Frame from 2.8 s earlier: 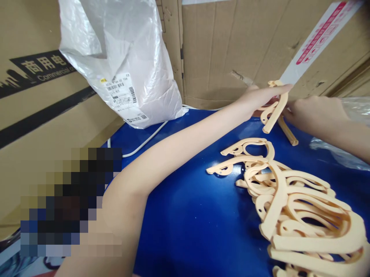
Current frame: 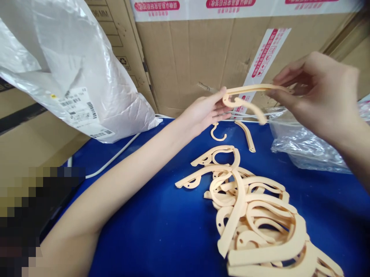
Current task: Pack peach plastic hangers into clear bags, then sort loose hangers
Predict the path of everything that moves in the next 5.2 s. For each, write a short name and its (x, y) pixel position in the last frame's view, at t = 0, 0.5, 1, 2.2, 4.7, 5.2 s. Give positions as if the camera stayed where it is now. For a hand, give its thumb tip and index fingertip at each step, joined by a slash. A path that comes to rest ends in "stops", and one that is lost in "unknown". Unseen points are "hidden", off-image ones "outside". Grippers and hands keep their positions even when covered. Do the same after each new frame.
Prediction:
peach folding hanger: (251, 89) (248, 102) (273, 94) (248, 135) stops
peach folding hanger: (234, 170) (234, 170) (234, 170) (234, 170) (304, 123) (235, 95)
left hand: (228, 88)/(233, 99) (251, 87)/(246, 113) (221, 98)/(220, 112) (193, 126)/(193, 120) unknown
right hand: (271, 91)/(277, 84) (260, 110)/(251, 102) (269, 85)/(257, 97) (254, 142)/(249, 142) (298, 69)/(298, 70) (260, 102)/(261, 97)

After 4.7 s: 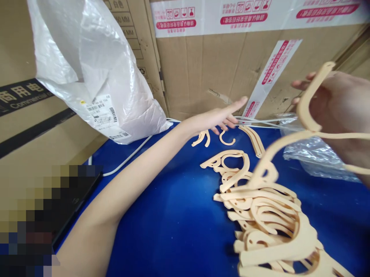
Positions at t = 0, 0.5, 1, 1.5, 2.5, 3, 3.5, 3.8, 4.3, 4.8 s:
peach folding hanger: (315, 131) (244, 102) (232, 114) (234, 133) (258, 103) (269, 101) (264, 118) (308, 125) (262, 102) (277, 116)
peach hanger arm piece: hidden hidden (269, 112) (265, 144) (269, 145) stops
right hand: (308, 79)/(308, 81) (270, 110)/(271, 104) (268, 114)/(266, 126) (259, 130)/(261, 132) (274, 105)/(267, 104) (275, 107)/(265, 102) (265, 118)/(260, 124) (294, 92)/(280, 99) (281, 103)/(278, 100) (271, 106)/(262, 119)

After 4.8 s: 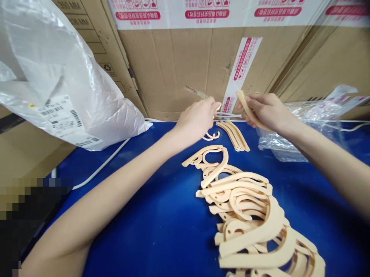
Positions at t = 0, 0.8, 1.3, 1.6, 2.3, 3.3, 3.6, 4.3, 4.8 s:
peach folding hanger: (222, 148) (222, 148) (241, 147) (259, 136) (273, 126) (228, 101) (229, 101) (215, 132) (226, 114)
peach hanger arm piece: hidden hidden hidden hidden hidden hidden hidden (255, 135) (247, 138)
left hand: (216, 104)/(214, 117) (203, 156)/(193, 148) (216, 143)/(214, 142) (221, 99)/(219, 110) (197, 115)/(189, 115) (230, 116)/(233, 122) (233, 118)/(230, 118) (208, 138)/(212, 135) (238, 112)/(222, 123)

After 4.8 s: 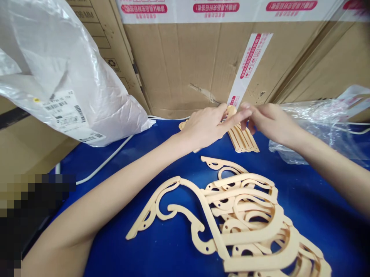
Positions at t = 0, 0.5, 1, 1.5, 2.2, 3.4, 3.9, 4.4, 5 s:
peach folding hanger: (231, 113) (259, 85) (275, 116) (265, 102) (254, 86) (264, 108) (260, 122) (256, 136) (256, 138)
peach folding hanger: (182, 181) (182, 181) (182, 181) (182, 181) (182, 181) (182, 181) (182, 181) (182, 181) (183, 205)
left hand: (245, 111)/(227, 122) (242, 79)/(241, 100) (260, 104)/(257, 105) (217, 117)/(220, 123) (235, 100)/(235, 118) (198, 116)/(191, 124) (196, 137)/(197, 124) (206, 135)/(203, 121) (186, 97)/(191, 97)
right hand: (241, 105)/(237, 125) (257, 91)/(254, 90) (260, 98)/(263, 112) unknown

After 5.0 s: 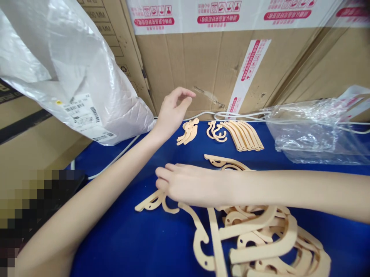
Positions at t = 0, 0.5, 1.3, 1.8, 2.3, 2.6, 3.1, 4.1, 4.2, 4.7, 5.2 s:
peach folding hanger: (188, 199) (196, 204) (254, 161) (264, 145) (289, 133) (306, 126) (224, 94) (228, 116) (231, 111) (221, 92) (219, 94)
left hand: (190, 99)/(196, 99) (198, 101)/(204, 103) (215, 113)/(220, 124) (225, 111)/(217, 131) (184, 118)/(185, 124) (196, 114)/(192, 118) (216, 124)/(219, 117) (223, 116)/(216, 129) (224, 113)/(217, 127) (236, 90)/(216, 113) (221, 90)/(216, 112)
right hand: (171, 187)/(168, 192) (184, 174)/(189, 170) (229, 120)/(227, 128) (233, 122)/(235, 130) (246, 102)/(245, 115) (261, 95)/(253, 100) (262, 101)/(279, 92) (233, 123)/(233, 137) (233, 120)/(237, 136) (243, 123)/(243, 119) (245, 126)/(247, 122)

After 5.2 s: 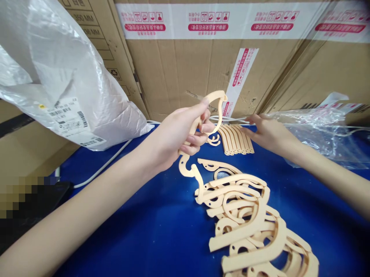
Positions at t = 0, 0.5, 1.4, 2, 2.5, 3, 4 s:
peach folding hanger: (209, 100) (273, 95) (241, 98) (277, 124) (288, 114) (256, 95) (256, 110)
left hand: (210, 97)/(206, 119) (259, 115)/(257, 132) (241, 114)/(243, 132) (215, 122)/(210, 132) (214, 139)/(214, 138) (228, 110)/(240, 118) (187, 116)/(189, 124)
right hand: (237, 130)/(239, 125) (244, 95)/(235, 108) (252, 102)/(238, 95) (252, 99)/(251, 117) (273, 83)/(263, 85) (269, 88)/(293, 75) (243, 95)/(241, 108)

